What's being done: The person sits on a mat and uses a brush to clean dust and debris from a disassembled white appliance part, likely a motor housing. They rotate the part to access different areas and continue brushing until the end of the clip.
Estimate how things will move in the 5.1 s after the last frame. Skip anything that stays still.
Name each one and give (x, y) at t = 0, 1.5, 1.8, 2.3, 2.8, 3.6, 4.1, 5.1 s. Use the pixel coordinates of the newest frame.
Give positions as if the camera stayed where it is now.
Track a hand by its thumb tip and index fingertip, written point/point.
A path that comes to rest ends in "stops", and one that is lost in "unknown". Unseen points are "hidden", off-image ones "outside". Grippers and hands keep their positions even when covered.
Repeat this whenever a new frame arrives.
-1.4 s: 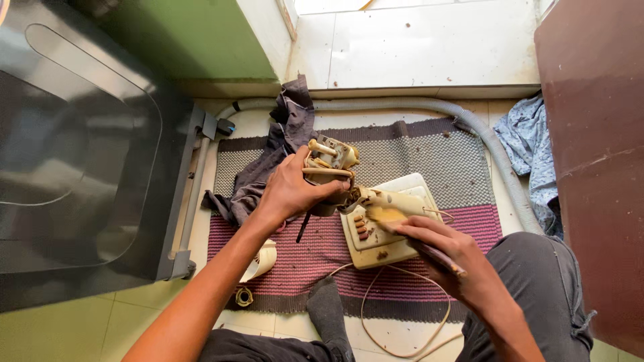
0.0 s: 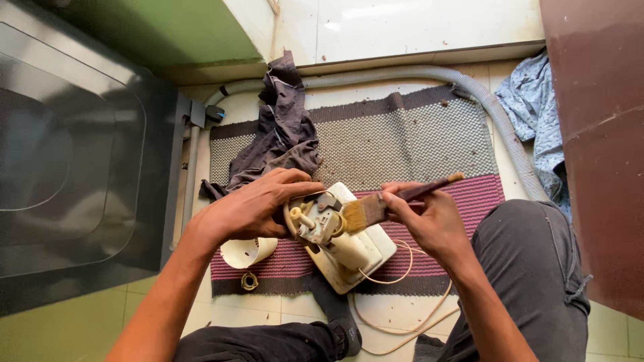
cream table fan body with exposed motor: (340, 241) (322, 234) (319, 242) (304, 235) (275, 224) (277, 228) (283, 226) (277, 219)
paintbrush with dark wooden handle: (394, 199) (375, 227) (371, 225) (357, 210) (305, 229) (319, 219) (319, 217) (301, 203)
left hand: (295, 238)/(325, 183) (298, 195)/(261, 165) (291, 206)/(266, 175) (271, 221)/(264, 174) (220, 175)/(236, 165) (219, 164)/(241, 158) (228, 153)/(251, 153) (196, 146)/(227, 149)
right hand: (389, 198)/(385, 195) (368, 225)/(366, 222) (374, 221)/(369, 221) (353, 206)/(351, 207) (305, 217)/(300, 216) (326, 206)/(312, 208) (318, 208)/(311, 198) (306, 193)/(294, 185)

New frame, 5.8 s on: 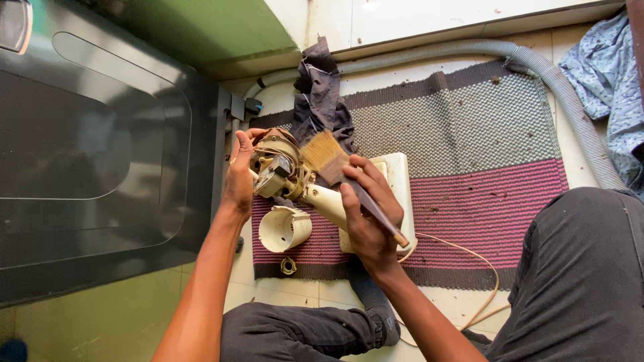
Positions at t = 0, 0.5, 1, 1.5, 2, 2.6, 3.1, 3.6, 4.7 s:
paintbrush with dark wooden handle: (352, 186) (347, 184) (375, 188) (397, 197) (398, 195) (389, 198) (388, 205) (394, 207) (383, 208)
left hand: (238, 130)/(270, 135) (243, 129)/(270, 134) (259, 131)/(283, 137) (265, 129)/(287, 135) (271, 130)/(289, 134) (268, 131)/(287, 135) (265, 131)/(286, 135) stops
right hand: (342, 189)/(344, 169) (349, 183)/(337, 170) (366, 176)/(361, 171) (442, 169)/(393, 171) (448, 168)/(409, 174) (426, 175)/(381, 169) (416, 181)/(382, 173) (447, 173)/(395, 190) (433, 160)/(392, 188)

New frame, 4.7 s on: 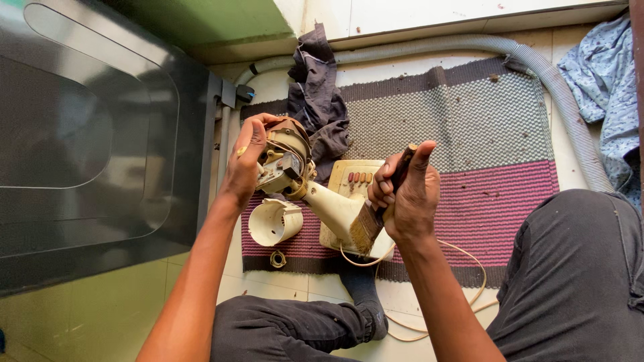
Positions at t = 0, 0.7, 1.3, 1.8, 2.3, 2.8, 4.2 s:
cream table fan body with exposed motor: (320, 198) (315, 193) (314, 192) (317, 210) (313, 213) stops
paintbrush with dark wooden handle: (382, 199) (351, 122) (365, 125) (437, 213) stops
left hand: (257, 118)/(279, 122) (245, 117)/(271, 121) (231, 117)/(260, 121) (268, 124)/(284, 124) (274, 128)/(286, 127) (273, 127)/(285, 126) (268, 128)/(283, 127)
right hand: (435, 151)/(391, 180) (406, 87)/(365, 104) (405, 69)/(384, 73) (417, 186)/(413, 182) (416, 179)/(446, 149) (417, 173)/(422, 158) (377, 202)/(374, 188)

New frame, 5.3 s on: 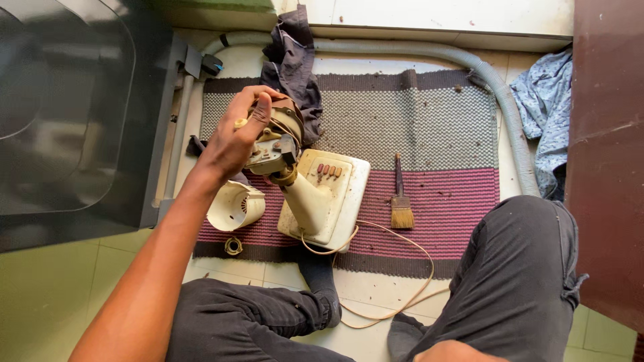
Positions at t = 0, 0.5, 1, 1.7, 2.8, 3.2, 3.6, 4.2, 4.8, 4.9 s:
cream table fan body with exposed motor: (297, 191) (299, 182) (285, 186) (275, 186) (276, 180) (275, 181) (277, 183) (272, 184) stops
paintbrush with dark wooden handle: (399, 193) (399, 193) (392, 189) (364, 141) (317, 162) (331, 139) (326, 144) (330, 145) (334, 147) (334, 150)
left hand: (265, 93)/(273, 99) (260, 87)/(269, 96) (252, 89)/(263, 96) (244, 87)/(261, 97) (268, 109)/(277, 99) (273, 115)/(281, 103) (282, 120)/(287, 106) (279, 122)/(285, 105) stops
right hand: outside (458, 202)/(421, 197) (387, 189)/(399, 188) (359, 133)/(362, 129) (314, 146)/(310, 136) (328, 139)/(327, 143) (316, 147)/(322, 141) (305, 160)/(304, 151) (333, 149)/(334, 148) (333, 150)/(336, 149)

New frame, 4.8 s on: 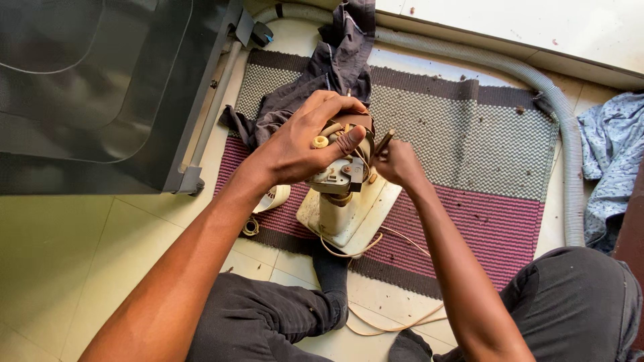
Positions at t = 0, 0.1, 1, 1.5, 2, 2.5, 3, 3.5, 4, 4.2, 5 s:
cream table fan body with exposed motor: (336, 201) (333, 201) (330, 200) (335, 204) (336, 207) (326, 196) (325, 183) (328, 190) (334, 191) (334, 190) (342, 184)
paintbrush with dark wooden handle: (379, 151) (379, 155) (371, 208) (390, 189) (401, 194) (380, 217) (382, 190) (410, 170) (410, 186) (401, 176) (387, 146)
left hand: (364, 136)/(359, 110) (366, 139)/(363, 113) (372, 144)/(367, 116) (376, 152)/(368, 118) (377, 157)/(371, 122) (334, 95)/(338, 98) (290, 71)/(306, 84) (301, 85)/(313, 92) (327, 94)/(332, 95) (335, 100)/(340, 96) (372, 150)/(376, 125)
right hand: (378, 154)/(378, 152) (378, 154)/(381, 154) (364, 214)/(362, 207) (377, 197)/(375, 187) (381, 194)/(378, 190) (381, 209)/(376, 204) (385, 186)/(380, 181) (402, 177)/(398, 173) (407, 191)/(402, 186) (390, 191)/(391, 185) (376, 156)/(385, 143)

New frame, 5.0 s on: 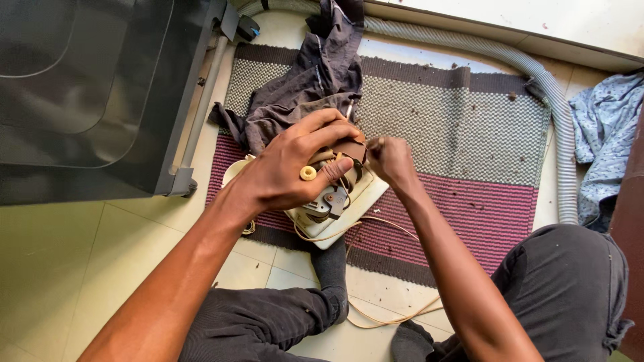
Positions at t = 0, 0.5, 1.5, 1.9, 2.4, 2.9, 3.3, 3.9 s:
cream table fan body with exposed motor: (324, 201) (371, 208) (387, 198) (421, 215) (419, 215) (378, 204) (355, 209) (346, 212)
paintbrush with dark wooden handle: (376, 147) (408, 168) (429, 131) (408, 172) (416, 170) (423, 175) (349, 153) (349, 132)
left hand: (353, 165)/(357, 137) (375, 219)/(404, 181) (378, 189)/(394, 132) (379, 230)/(444, 203) (354, 257)/(398, 212) (280, 276)/(352, 240) (277, 293)/(332, 258) (293, 292)/(335, 262)
right hand: (365, 158)/(374, 144) (397, 175)/(396, 163) (422, 135)/(418, 126) (402, 172)/(402, 167) (425, 170)/(418, 167) (413, 181)/(414, 177) (344, 157)/(338, 151) (348, 144)/(342, 139)

